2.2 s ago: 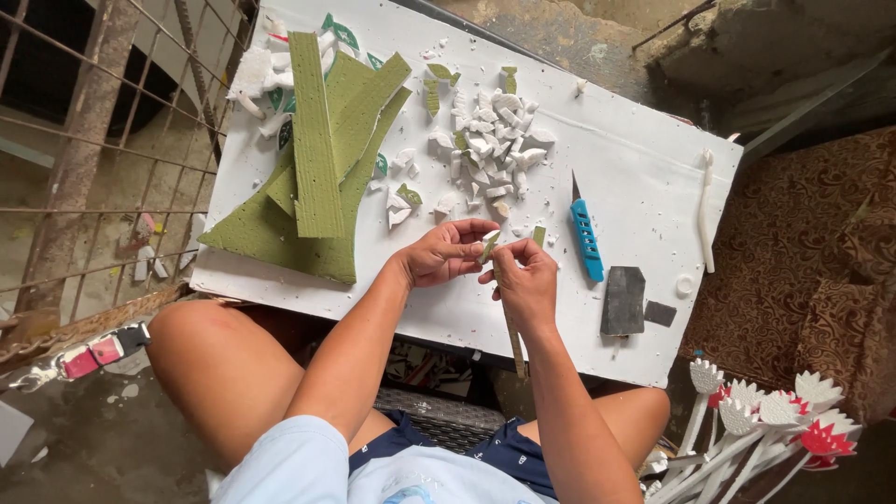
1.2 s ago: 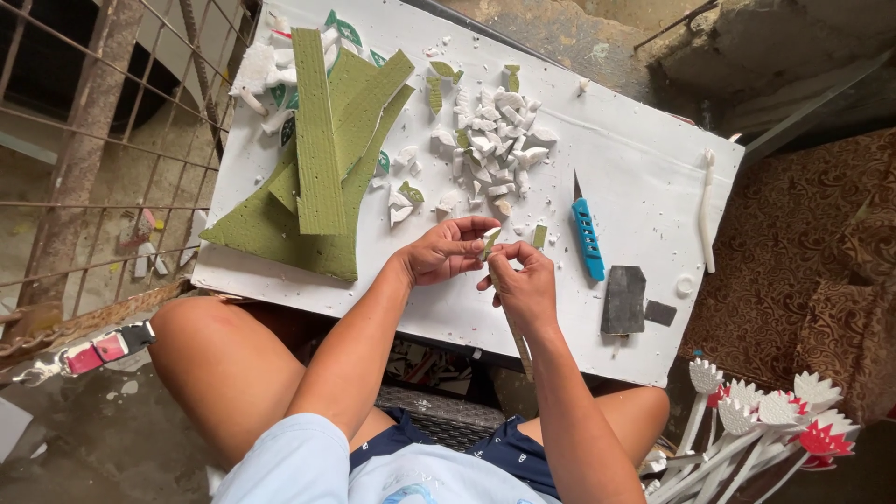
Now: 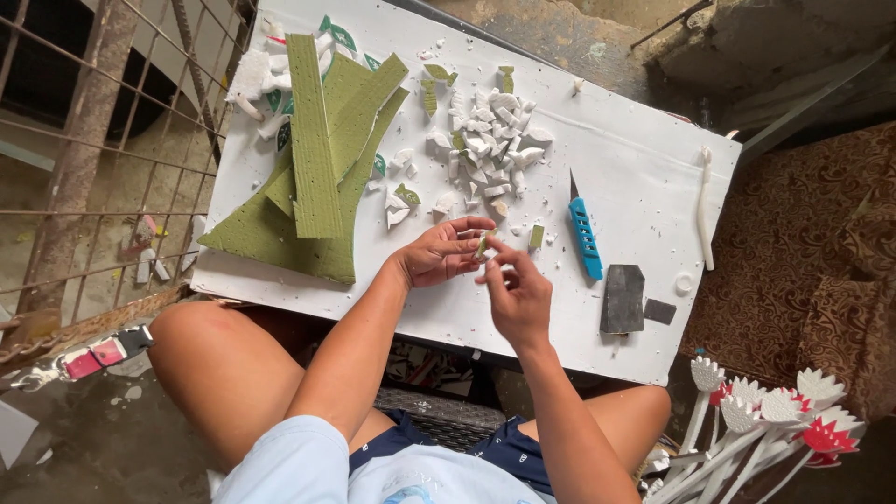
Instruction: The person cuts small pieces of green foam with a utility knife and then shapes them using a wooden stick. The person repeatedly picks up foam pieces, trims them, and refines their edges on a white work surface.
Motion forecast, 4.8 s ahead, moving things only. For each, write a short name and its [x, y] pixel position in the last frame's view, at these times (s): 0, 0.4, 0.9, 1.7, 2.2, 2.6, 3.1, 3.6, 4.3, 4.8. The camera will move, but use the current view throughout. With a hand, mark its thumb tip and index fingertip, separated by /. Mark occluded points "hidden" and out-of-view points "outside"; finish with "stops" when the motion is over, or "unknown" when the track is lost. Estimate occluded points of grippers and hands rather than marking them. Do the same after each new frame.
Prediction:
thin wooden stick: hidden [530, 297] [522, 305] [511, 318] [515, 316] [509, 300] stops
left hand: [478, 242]/[494, 225] [477, 247]/[494, 231] [478, 244]/[487, 237] [482, 250]/[488, 221] [479, 255]/[486, 216] [483, 250]/[483, 241] [481, 249]/[478, 247] stops
right hand: [491, 261]/[490, 266] [534, 243]/[527, 245] [505, 251]/[504, 256] [501, 257]/[499, 262] [504, 253]/[502, 257] [498, 241]/[498, 245] stops

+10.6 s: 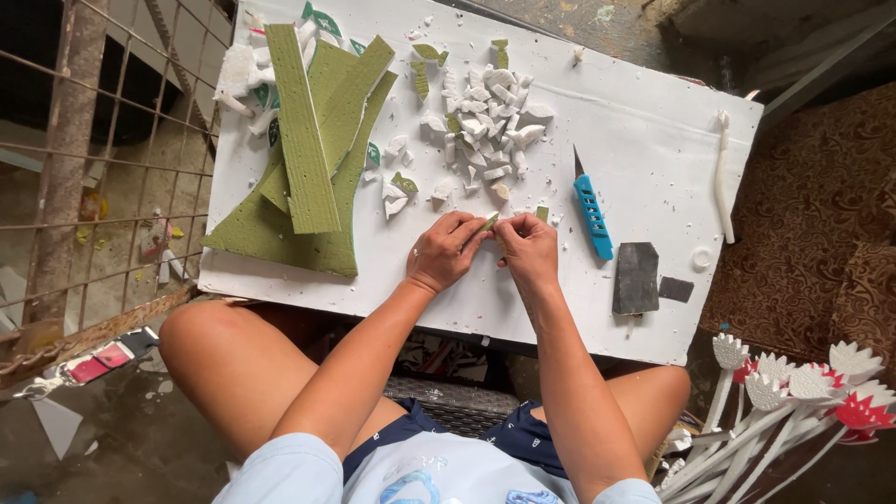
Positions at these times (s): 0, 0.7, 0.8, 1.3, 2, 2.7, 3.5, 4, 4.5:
left hand: [485, 231]/[486, 222] [486, 231]/[484, 225] [486, 231]/[484, 224] [485, 231]/[484, 226] [486, 232]/[485, 227] [486, 232]/[486, 227] [487, 233]/[482, 223] [485, 218]/[480, 220] [476, 212]/[474, 224]

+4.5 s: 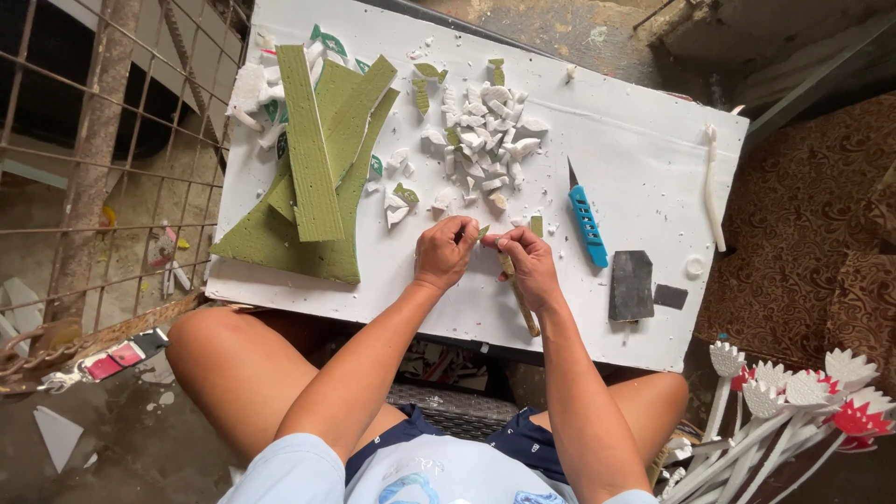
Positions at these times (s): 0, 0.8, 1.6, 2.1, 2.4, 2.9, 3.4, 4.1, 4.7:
small green and white carved foam piece: [482, 232] [483, 232] [483, 235] [483, 235] [483, 234] [483, 234] [482, 230] [461, 214] hidden
left hand: [474, 221]/[472, 233] [473, 244]/[477, 234] [472, 245]/[477, 238] [471, 244]/[476, 239] [473, 244]/[477, 238] [472, 244]/[476, 237] [475, 243]/[477, 231] [460, 228]/[461, 232] [443, 208]/[436, 195]

